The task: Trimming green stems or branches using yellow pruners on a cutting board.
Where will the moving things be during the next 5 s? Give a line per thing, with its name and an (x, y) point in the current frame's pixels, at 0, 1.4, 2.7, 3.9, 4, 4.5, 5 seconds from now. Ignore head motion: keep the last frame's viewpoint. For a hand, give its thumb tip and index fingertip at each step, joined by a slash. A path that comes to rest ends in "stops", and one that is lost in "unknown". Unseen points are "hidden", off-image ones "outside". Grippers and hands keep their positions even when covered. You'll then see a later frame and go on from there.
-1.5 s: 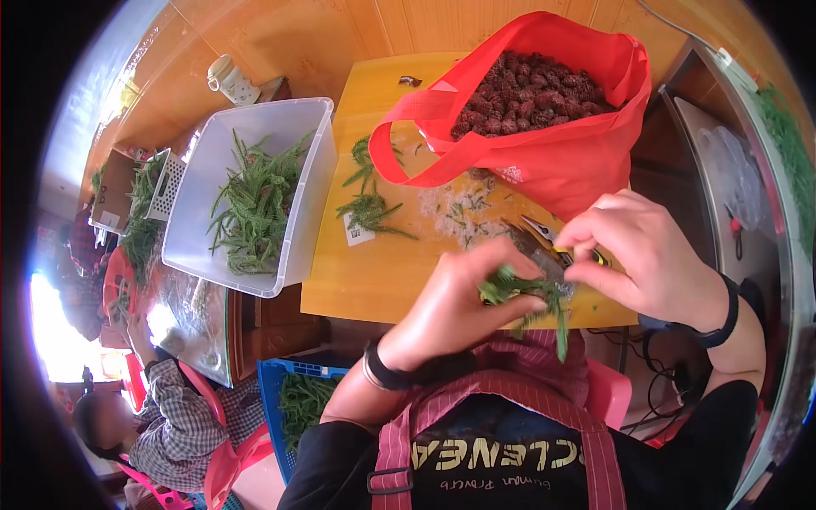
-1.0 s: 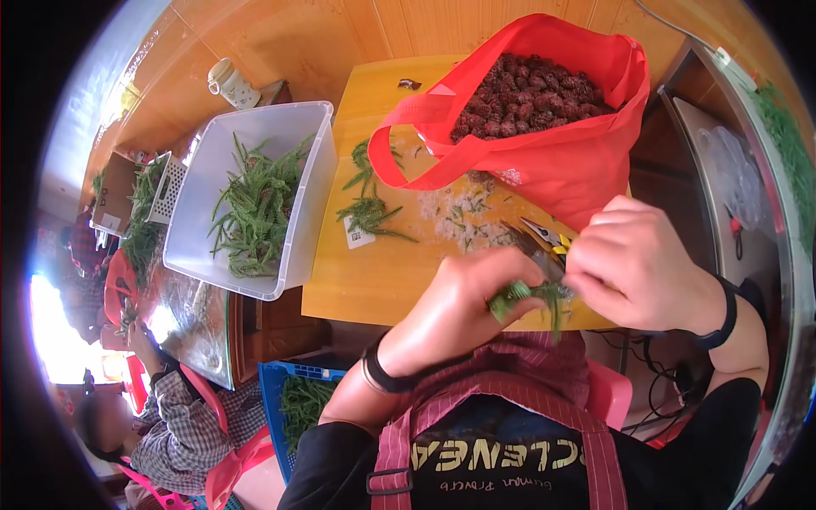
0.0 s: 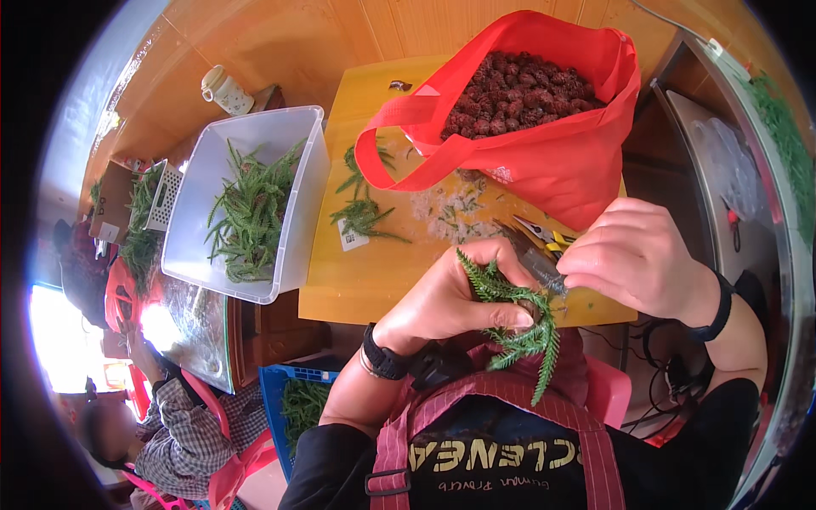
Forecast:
green fir sprig bundle with pine cone: (523, 314) (516, 280) (496, 296) (495, 303) (490, 307) (486, 293) (487, 297)
yellow and black pliers: (548, 238) (555, 246) (589, 286) (602, 335) (593, 351) (595, 267) (583, 278)
left hand: (530, 322)/(517, 290) (521, 287)/(510, 259) (512, 305)/(500, 282) (519, 324)/(520, 301) (514, 336)/(511, 313) (505, 303)/(495, 286) (503, 300)/(484, 288)
right hand: (573, 286)/(577, 266) (571, 284)/(572, 260) (609, 315)/(628, 301) (636, 339)/(622, 360) (639, 367)/(620, 388) (613, 317)/(624, 287) (604, 306)/(621, 287)

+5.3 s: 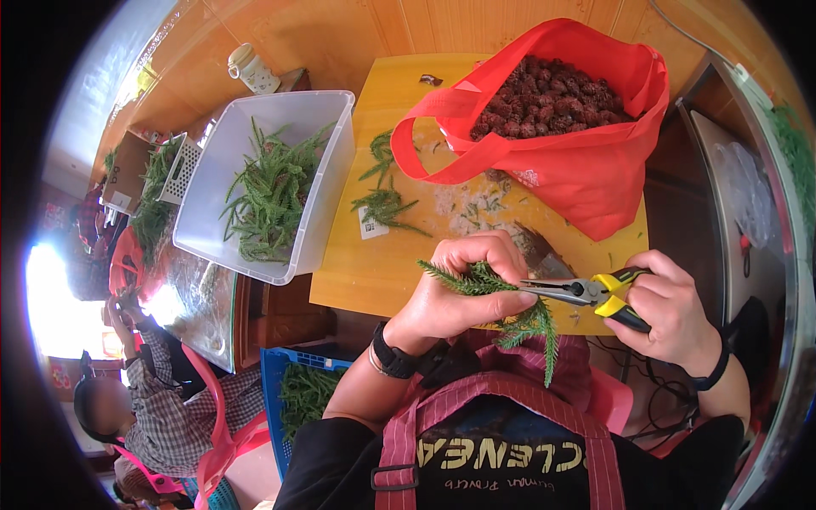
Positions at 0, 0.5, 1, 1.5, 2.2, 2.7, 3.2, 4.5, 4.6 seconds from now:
green fir sprig bundle with pine cone: (510, 298) (507, 306) (511, 312) (516, 330) (520, 341) (522, 336) (516, 344) (525, 299) (524, 299)
left hand: (526, 304)/(508, 293) (522, 310)/(509, 298) (528, 320)/(516, 305) (522, 341)/(521, 306) (523, 353)/(530, 323) (528, 350)/(530, 312) (518, 356)/(527, 323) (541, 315)/(530, 285) (541, 313)/(529, 285)
right hand: (616, 319)/(634, 305) (611, 329)/(622, 302) (613, 332)/(627, 315) (614, 321)/(627, 299) (623, 303)/(640, 293) (615, 322)/(622, 296) (623, 297)/(637, 288) (620, 318)/(640, 299) (620, 319)/(642, 300)

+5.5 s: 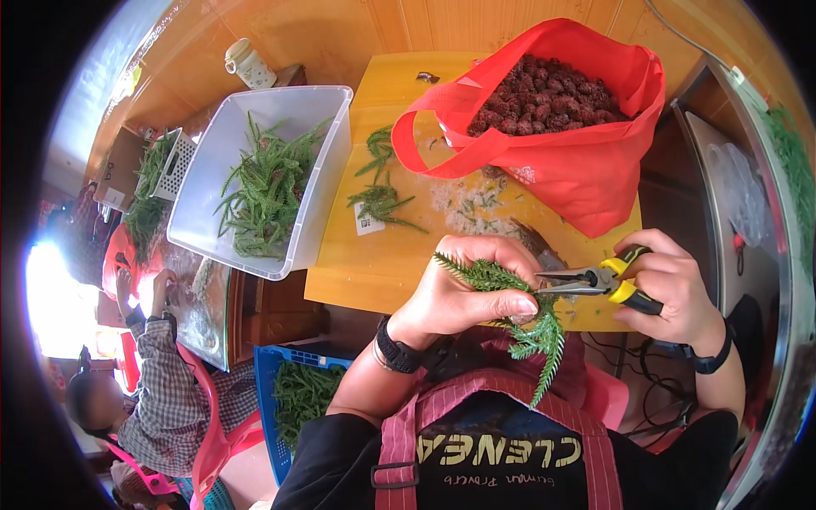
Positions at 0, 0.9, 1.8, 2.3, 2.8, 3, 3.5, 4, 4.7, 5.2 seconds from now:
green fir sprig bundle with pine cone: (520, 306) (525, 300) (528, 308) (529, 307) (527, 304) (523, 294) (521, 271) (519, 254) (506, 246) (530, 256)
yellow and black pliers: (608, 280) (601, 282) (607, 275) (607, 283) (612, 282) (611, 279) (620, 259) (614, 257) (591, 259) (590, 263)
left hand: (536, 313)/(522, 289) (542, 301)/(527, 288) (544, 321)/(525, 287) (541, 322)/(521, 289) (537, 327)/(516, 289) (535, 312)/(518, 278) (507, 251)/(511, 232) (491, 232)/(495, 217) (479, 225)/(481, 220) (505, 238)/(508, 229)
right hand: (618, 317)/(637, 292) (605, 315)/(630, 286) (616, 309)/(639, 276) (619, 315)/(643, 287) (626, 310)/(649, 283) (622, 310)/(647, 284) (622, 304)/(622, 291) (612, 295)/(611, 293) (597, 287)/(611, 281) (576, 283)/(583, 246)

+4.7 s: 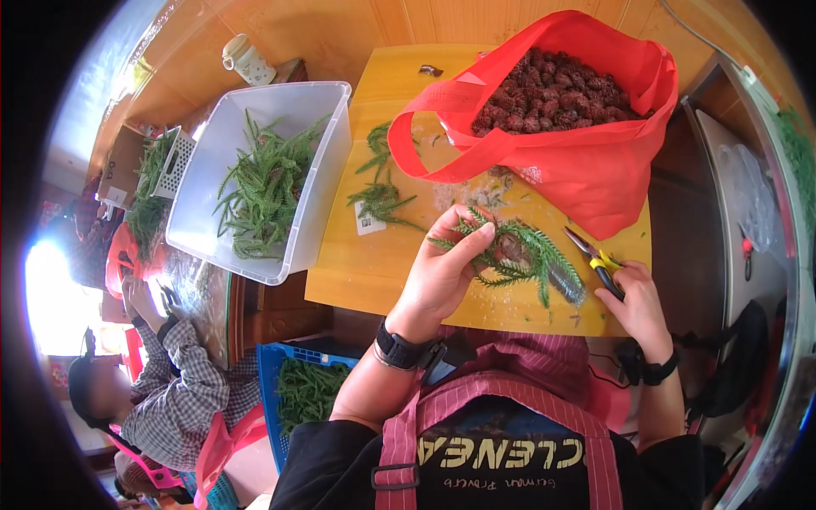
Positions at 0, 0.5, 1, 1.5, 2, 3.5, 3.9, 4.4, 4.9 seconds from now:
green fir sprig bundle with pine cone: (510, 252) (535, 263) (539, 261) (537, 267) (527, 274) (370, 279) (165, 151) hidden hidden
left hand: (482, 229)/(484, 224) (509, 244)/(512, 235) (517, 250)/(518, 238) (513, 250)/(515, 241) (501, 259)/(500, 251) (370, 334)/(355, 324) (142, 203)/(181, 181) (307, 207)/(328, 245) (347, 212)/(361, 208)
right hand: (603, 292)/(617, 286) (582, 292)/(591, 252) (568, 259)/(577, 244) (566, 273)/(566, 244) (552, 286)/(546, 253) (588, 334)/(606, 279) (632, 292)/(642, 244) (666, 249)/(663, 257) (607, 103)/(607, 95)

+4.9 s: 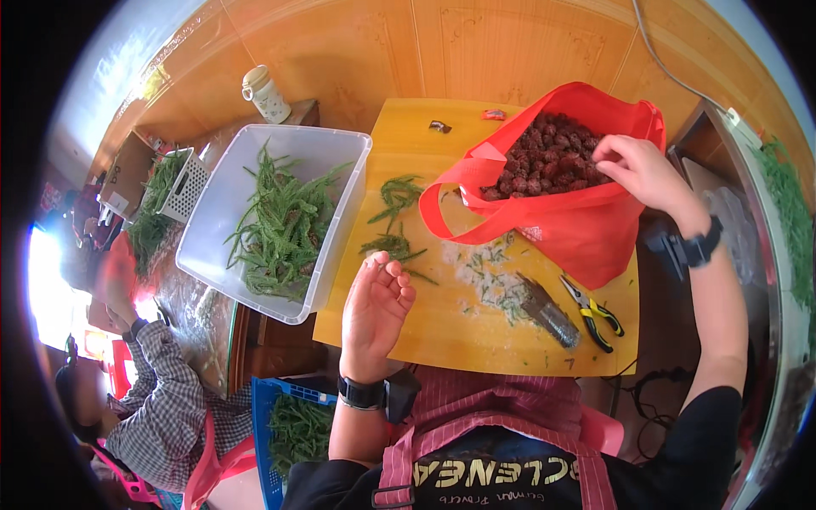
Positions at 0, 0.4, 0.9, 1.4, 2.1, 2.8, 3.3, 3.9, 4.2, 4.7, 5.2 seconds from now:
small brown pine cone: hidden hidden (508, 309) (502, 306) (475, 306) (469, 299) (480, 297) (489, 307) (493, 314) (499, 319) (499, 317)
small brown pine cone: hidden hidden (519, 291) (521, 269) (522, 250) (519, 242) stops
thin piece of wire: hidden hidden hidden hidden hidden hidden (549, 284) (504, 305) (505, 315) (513, 315) (515, 312)
left hand: (370, 261)/(383, 257) (416, 276)/(431, 275) (497, 307)/(513, 282) (492, 309)/(500, 287) (477, 310)/(474, 293) (468, 300)/(464, 289) (477, 303)/(470, 291) (495, 327)/(490, 289) (502, 337)/(495, 297) (507, 341)/(504, 304) (488, 316)/(495, 301)
right hand: (605, 166)/(605, 159) (573, 171)/(567, 162) (535, 311)/(533, 298) (520, 307)/(514, 286) (541, 275)/(543, 264) (524, 268)/(528, 266) (547, 296)/(544, 294) (522, 324)/(516, 306) (523, 326)/(519, 316) (523, 323)/(524, 313) (528, 320)/(529, 307)

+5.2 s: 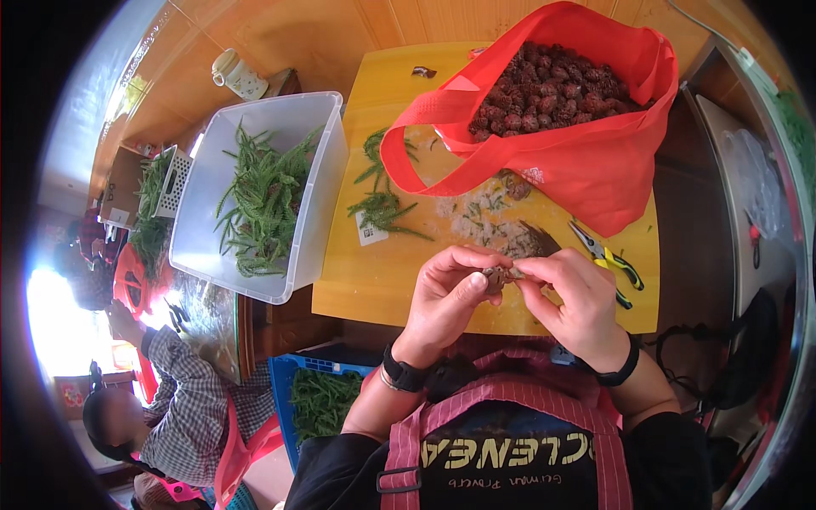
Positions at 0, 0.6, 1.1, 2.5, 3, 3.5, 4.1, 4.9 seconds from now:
small brown pine cone: (493, 278) (489, 274) (488, 277) (498, 281) (510, 283) (521, 270) (498, 274) (507, 281)
left hand: (479, 278)/(488, 260) (467, 255)/(487, 252) (465, 257)/(489, 256) (494, 285)/(499, 267) (508, 289)/(512, 273) (511, 280)/(507, 267) (485, 275)/(491, 263) (494, 282)/(503, 262)
right hand: (529, 279)/(527, 266) (528, 270)/(530, 265) (526, 273)/(525, 268) (537, 281)/(528, 234) (532, 260)/(534, 254) (545, 252)/(550, 251) (570, 324)/(524, 240) (531, 276)/(530, 261)

